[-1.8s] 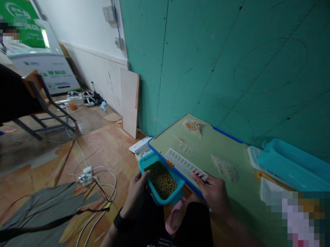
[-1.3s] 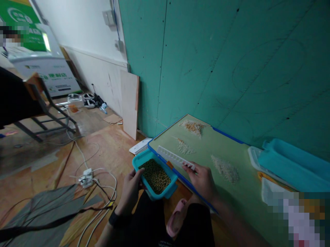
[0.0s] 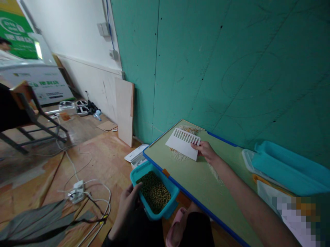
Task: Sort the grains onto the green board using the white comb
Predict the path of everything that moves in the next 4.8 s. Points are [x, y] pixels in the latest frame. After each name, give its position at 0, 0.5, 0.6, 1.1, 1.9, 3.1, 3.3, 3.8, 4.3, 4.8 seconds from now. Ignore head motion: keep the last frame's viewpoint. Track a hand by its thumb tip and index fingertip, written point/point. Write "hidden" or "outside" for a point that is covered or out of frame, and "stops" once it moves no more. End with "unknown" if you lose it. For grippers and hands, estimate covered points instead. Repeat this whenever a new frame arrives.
white slotted plastic comb: [183, 143] [178, 145] [178, 146] [177, 152] [185, 161] [187, 156] [184, 158] [177, 163] [174, 164] [168, 154]
teal container of beans: [154, 191] [154, 190] [154, 190] [153, 189] [154, 190] [154, 189] [154, 188] [158, 192] [164, 197] [148, 186]
left hand: [143, 182]/[142, 186] [143, 181]/[141, 187] [143, 181]/[141, 187] [143, 181]/[141, 187] [144, 181]/[142, 187] [144, 180]/[142, 184] [144, 180]/[141, 184] [147, 183]/[145, 189] [152, 187]/[151, 191] [138, 179]/[137, 182]
right hand: [189, 145]/[191, 146] [185, 146]/[187, 147] [184, 146]/[186, 148] [184, 153]/[185, 154] [194, 163]/[193, 163] [192, 159]/[193, 160] [191, 160]/[191, 161] [184, 166]/[184, 165] [181, 169]/[181, 169] [174, 158]/[174, 160]

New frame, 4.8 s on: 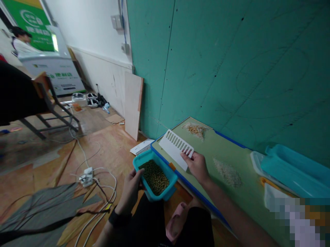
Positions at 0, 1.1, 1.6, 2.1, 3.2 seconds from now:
white slotted plastic comb: [176, 148] [163, 147] [171, 140] [196, 150] [219, 169]
teal container of beans: [155, 176] hidden [159, 201] [169, 210] [175, 210]
right hand: [181, 153]/[181, 155] [165, 159]/[164, 152] [163, 150]/[163, 148] [189, 157]/[186, 158] [227, 177]/[223, 182]

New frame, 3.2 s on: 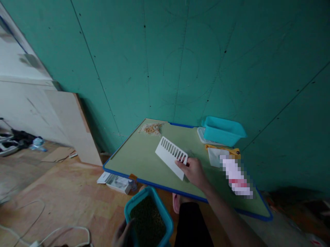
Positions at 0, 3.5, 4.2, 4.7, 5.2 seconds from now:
white slotted plastic comb: [171, 156] [183, 134] [176, 142] [183, 137] [180, 128]
teal container of beans: [148, 218] hidden hidden hidden [149, 211]
right hand: [177, 160]/[178, 165] [190, 136]/[191, 135] [179, 145]/[179, 148] [183, 141]/[184, 142] [181, 132]/[183, 129]

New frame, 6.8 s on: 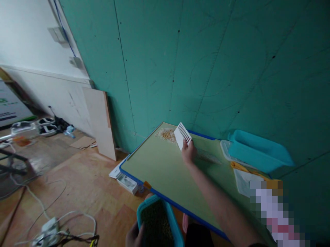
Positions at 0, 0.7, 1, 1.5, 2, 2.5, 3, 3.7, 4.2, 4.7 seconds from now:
white slotted plastic comb: [182, 136] [186, 137] [182, 139] [179, 138] [175, 136] [170, 135] [169, 136] [176, 133] [191, 153] [174, 139]
right hand: [185, 140]/[185, 142] [188, 140]/[188, 141] [184, 144]/[184, 144] [182, 143]/[181, 145] [179, 139]/[179, 145] [175, 138]/[175, 141] [175, 137]/[174, 139] [182, 137]/[181, 140] [194, 159]/[195, 167] [180, 144]/[180, 147]

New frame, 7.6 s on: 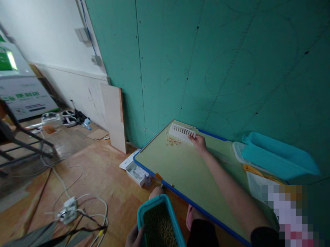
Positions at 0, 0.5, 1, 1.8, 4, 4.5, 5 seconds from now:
white slotted plastic comb: [182, 133] [182, 131] [179, 132] [179, 133] [176, 149] [177, 152] [174, 143]
teal container of beans: hidden hidden [159, 223] [160, 224] [162, 240] [166, 231] [163, 212]
right hand: [187, 135]/[187, 136] [187, 132]/[187, 134] [185, 132]/[186, 134] [185, 134]/[185, 137] [185, 152]/[184, 152] [185, 156]/[183, 156] [182, 147]/[181, 146]

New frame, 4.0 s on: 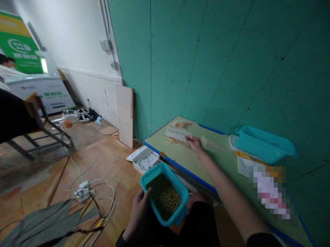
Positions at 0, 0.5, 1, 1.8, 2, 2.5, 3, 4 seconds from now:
white slotted plastic comb: [178, 134] [178, 137] [177, 131] [174, 136] [179, 131] [206, 152] [193, 153] [205, 151]
teal container of beans: [164, 194] [167, 185] [166, 178] [167, 178] [170, 180] [170, 178] [168, 176] [167, 175]
left hand: [154, 187]/[154, 188] [159, 181]/[158, 182] [156, 173]/[157, 176] [156, 173]/[157, 176] [160, 177]/[161, 175] [163, 176]/[162, 178] [161, 174]/[161, 177] [160, 172]/[159, 177]
right hand: [185, 136]/[184, 138] [185, 139]/[184, 141] [183, 133]/[183, 135] [181, 136]/[181, 138] [187, 132]/[186, 134] [213, 158]/[212, 158] [199, 157]/[199, 159] [211, 158]/[211, 157]

